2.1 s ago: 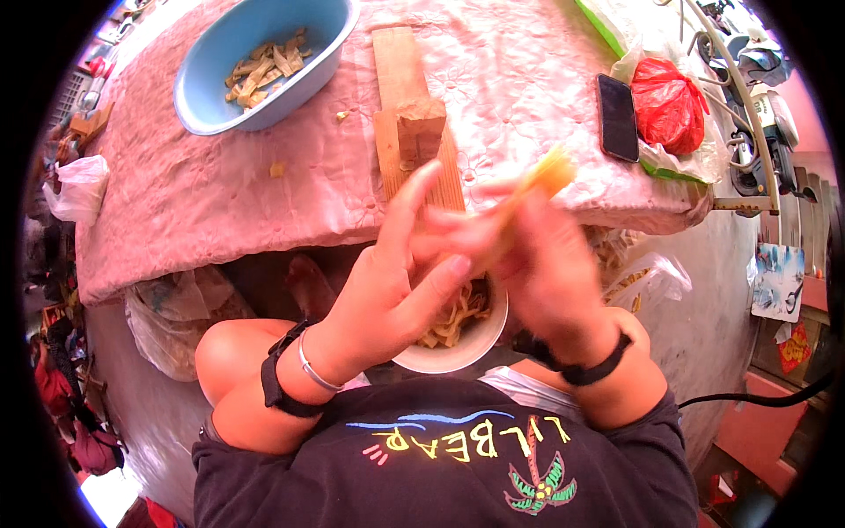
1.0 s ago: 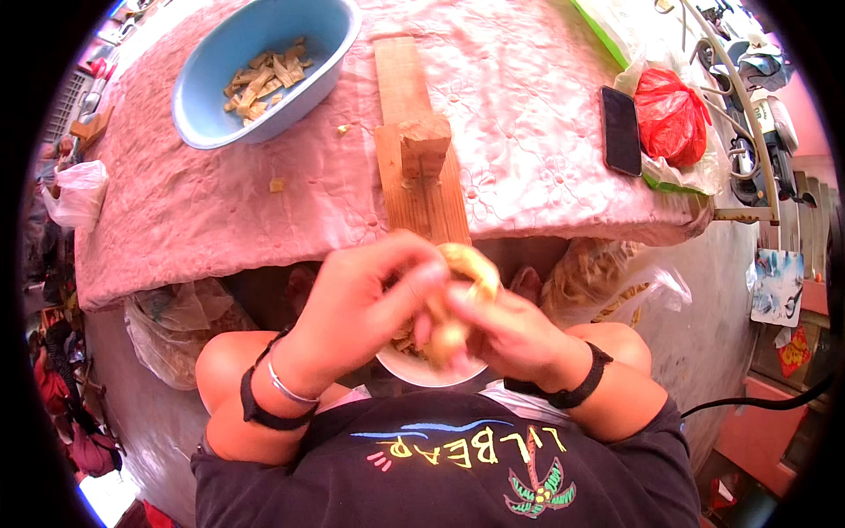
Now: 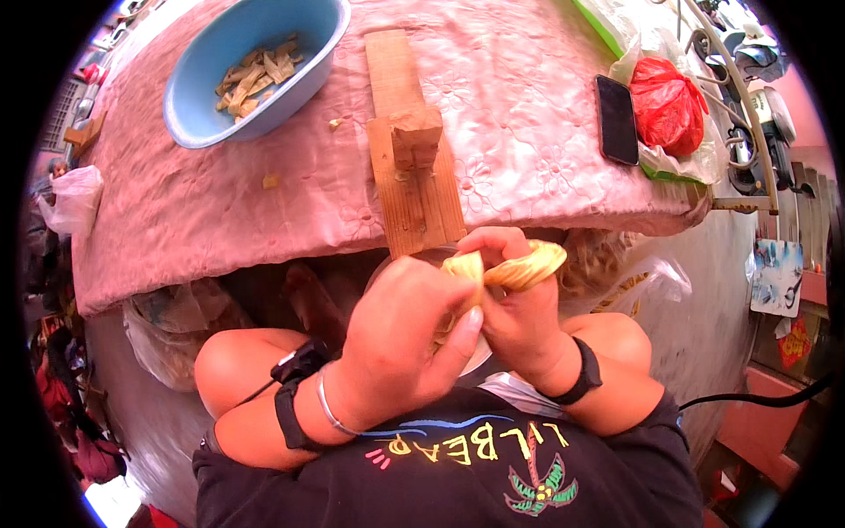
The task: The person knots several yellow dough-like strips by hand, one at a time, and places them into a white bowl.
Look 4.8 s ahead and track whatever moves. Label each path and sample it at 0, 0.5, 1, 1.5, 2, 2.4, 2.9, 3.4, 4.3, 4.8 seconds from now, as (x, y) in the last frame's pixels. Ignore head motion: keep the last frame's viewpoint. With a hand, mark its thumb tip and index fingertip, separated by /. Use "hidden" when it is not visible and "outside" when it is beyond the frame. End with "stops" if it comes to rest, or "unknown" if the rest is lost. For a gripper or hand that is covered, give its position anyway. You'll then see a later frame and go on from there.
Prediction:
yellow dough-like strip: (518, 269) (531, 259) (538, 254) (522, 242) (435, 270) (450, 243) (380, 194) (499, 252) (531, 306) (475, 312)
left hand: (460, 307)/(458, 283) (427, 276)/(410, 280) (452, 303)/(447, 257) (434, 309)/(450, 283) (396, 264)/(377, 212) (427, 256)/(421, 248) (376, 200)/(369, 191) (436, 284)/(435, 222) (498, 331)/(510, 302) (495, 336)/(496, 299)
right hand: (461, 279)/(465, 250) (478, 267)/(477, 263) (486, 283)/(494, 289) (470, 284)/(486, 309) (475, 295)/(487, 330) (456, 244)/(456, 229) (455, 222)/(463, 216) (599, 180)/(547, 189) (603, 206)/(545, 206) (439, 383)/(430, 390)

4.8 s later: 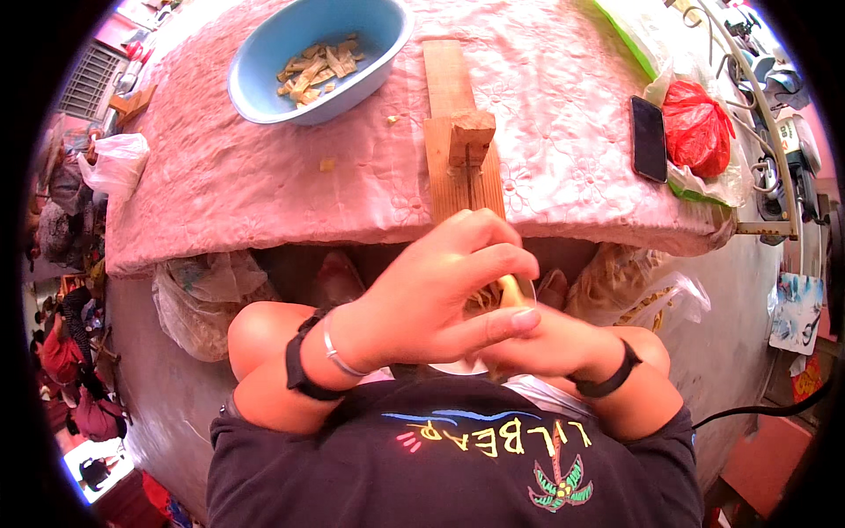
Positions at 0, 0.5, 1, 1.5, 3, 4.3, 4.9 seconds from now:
yellow dough-like strip: (510, 290) (562, 260) (555, 291) (571, 290) (471, 248) (477, 203) (446, 218)
left hand: (526, 311)/(530, 278) (487, 260)/(490, 237) (491, 286)/(491, 266) (469, 248)/(451, 258) (445, 234)/(431, 210) (454, 210)/(462, 179) (513, 302)/(524, 283)
right hand: (470, 355)/(460, 366) (526, 264)/(512, 253) (497, 269)/(520, 242) (516, 271)/(525, 273) (501, 259)/(499, 294) (499, 253)/(496, 210) (464, 369)/(449, 351)

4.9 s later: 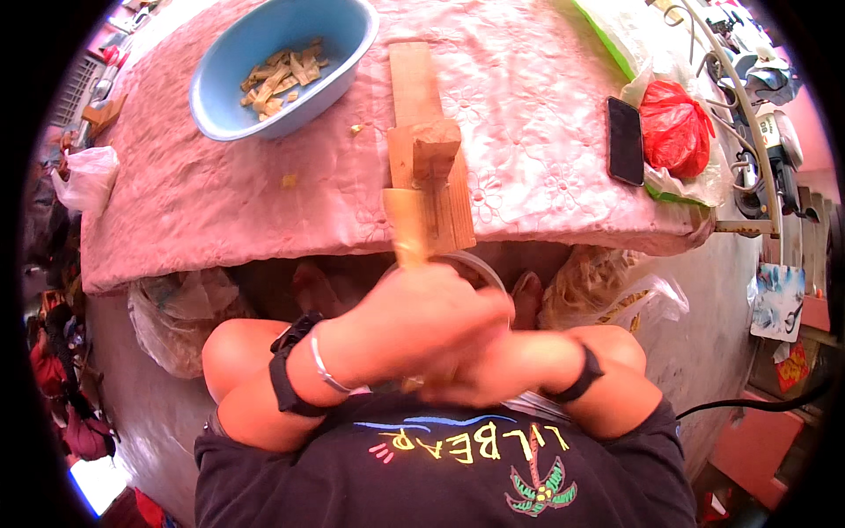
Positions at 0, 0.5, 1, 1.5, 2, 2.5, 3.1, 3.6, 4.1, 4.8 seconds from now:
yellow dough-like strip: (411, 235) (518, 264) (522, 295) (511, 316) (508, 331) (531, 329) (529, 336) (469, 276) (484, 288) (468, 260)
left hand: (482, 321)/(492, 302) (453, 270)/(447, 266) (455, 302)/(451, 274) (460, 295)/(452, 258) (451, 305)/(442, 302) (448, 318)/(460, 280) (451, 302)/(459, 286) (416, 269)/(412, 250) (453, 302)/(494, 254) (444, 271)/(441, 258)
right hand: (436, 387)/(421, 367) (465, 267)/(447, 275) (471, 312)/(464, 296) (471, 286)/(483, 253) (474, 295)/(474, 281) (478, 301)/(488, 313) (478, 301)/(493, 312) (498, 292)/(504, 307) (487, 299)/(491, 294) (479, 272)/(482, 255)

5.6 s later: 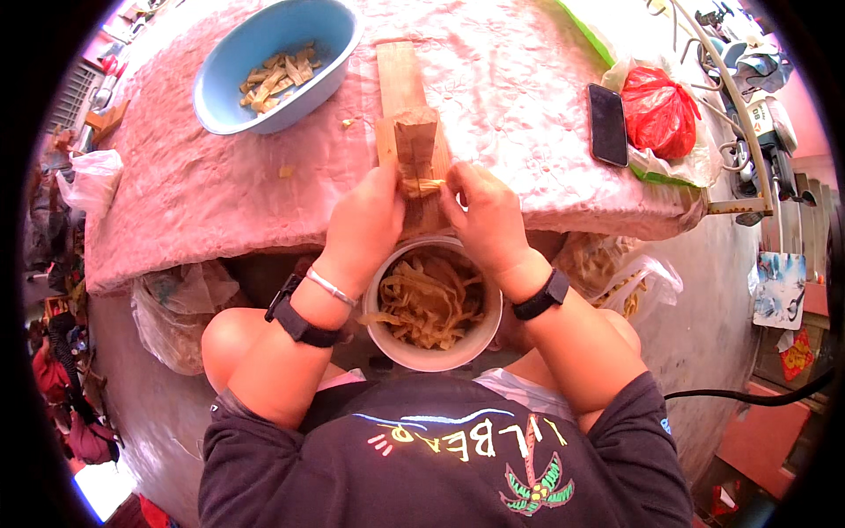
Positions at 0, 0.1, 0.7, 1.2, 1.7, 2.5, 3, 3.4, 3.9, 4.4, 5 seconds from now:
yellow dough-like strip: (420, 186) (403, 183) (478, 210) (409, 357) (493, 246) (504, 299) (488, 288) (467, 260) (505, 305) (456, 248) (463, 261)
left hand: (398, 185)/(392, 180) (389, 181)/(385, 174) (445, 227)/(445, 186) (468, 303)/(472, 282) (431, 248)/(424, 244) (433, 260)/(433, 251) (457, 262)/(443, 251) (383, 224)/(398, 268) (430, 253)/(437, 250) (425, 224)/(422, 204) (453, 289)/(464, 237)
right hand: (445, 186)/(454, 179) (447, 188)/(456, 180) (499, 192)/(469, 175) (424, 349)/(416, 343) (442, 253)/(425, 265) (449, 279)/(451, 256) (449, 273)/(478, 234) (465, 275)/(485, 277) (451, 281)/(477, 281) (458, 283)/(464, 283) (459, 275)/(452, 273)

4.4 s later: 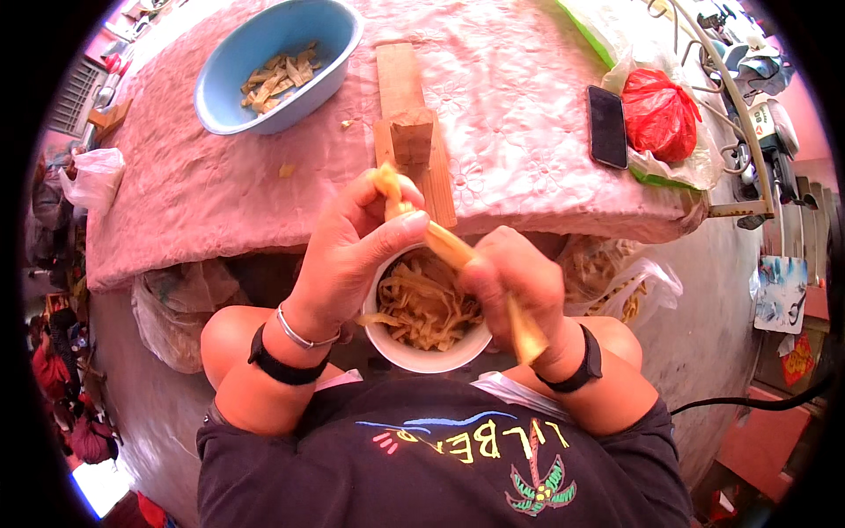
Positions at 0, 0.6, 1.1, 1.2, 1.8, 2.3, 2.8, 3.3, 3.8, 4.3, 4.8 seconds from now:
yellow dough-like strip: (452, 247) (458, 261) (449, 238) (459, 249) (425, 186) (296, 62) stops
long yellow dough-like strip: hidden hidden hidden hidden hidden hidden (418, 363) (427, 229) (474, 239) (409, 396) (458, 283)
left hand: (422, 223)/(419, 203) (450, 288)/(462, 236) (403, 238)/(411, 224) (435, 250)/(435, 235) (402, 190)/(390, 183) (370, 237)/(363, 232) (455, 317)/(461, 322) (371, 217)/(382, 222) (429, 235)/(454, 227) (493, 351)/(470, 341) (447, 301)/(418, 300)
right hand: (455, 282)/(461, 283) (456, 275)/(450, 273) (497, 243)/(495, 229) (453, 267)/(462, 228) (447, 185)/(461, 176) (480, 234)/(499, 213) (455, 263)/(455, 245) (485, 241)/(490, 250) (463, 259)/(442, 286) (413, 414)/(424, 407) (430, 318)/(419, 338)

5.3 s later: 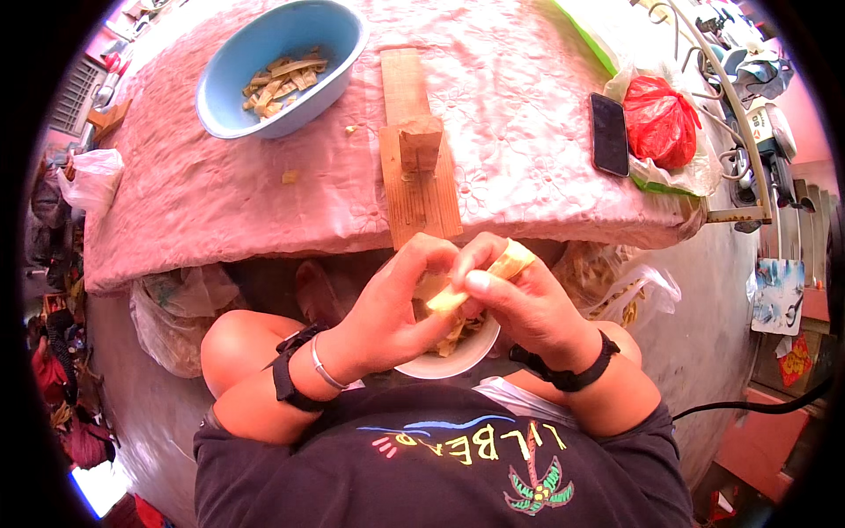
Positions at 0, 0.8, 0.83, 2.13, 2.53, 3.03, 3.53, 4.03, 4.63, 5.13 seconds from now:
long yellow dough-like strip: (482, 275) (477, 272) (476, 274) (445, 248) (529, 270) (560, 252) (570, 218) (610, 275) (541, 405) (461, 343)
left hand: (454, 296)/(449, 266) (433, 256)/(431, 260) (433, 258)/(431, 267) (413, 247)/(399, 235) (491, 316)/(490, 246) (411, 254)/(399, 294) (482, 196)/(556, 190) (391, 264)/(382, 268) unknown
right hand: (473, 279)/(462, 281) (455, 275)/(447, 239) (454, 276)/(447, 238) (465, 244)/(473, 277) (517, 272)/(506, 278) (715, 213)/(693, 218) (577, 336)/(537, 364) (810, 304)/(781, 325) (678, 262)/(649, 304) (488, 341)/(481, 327)

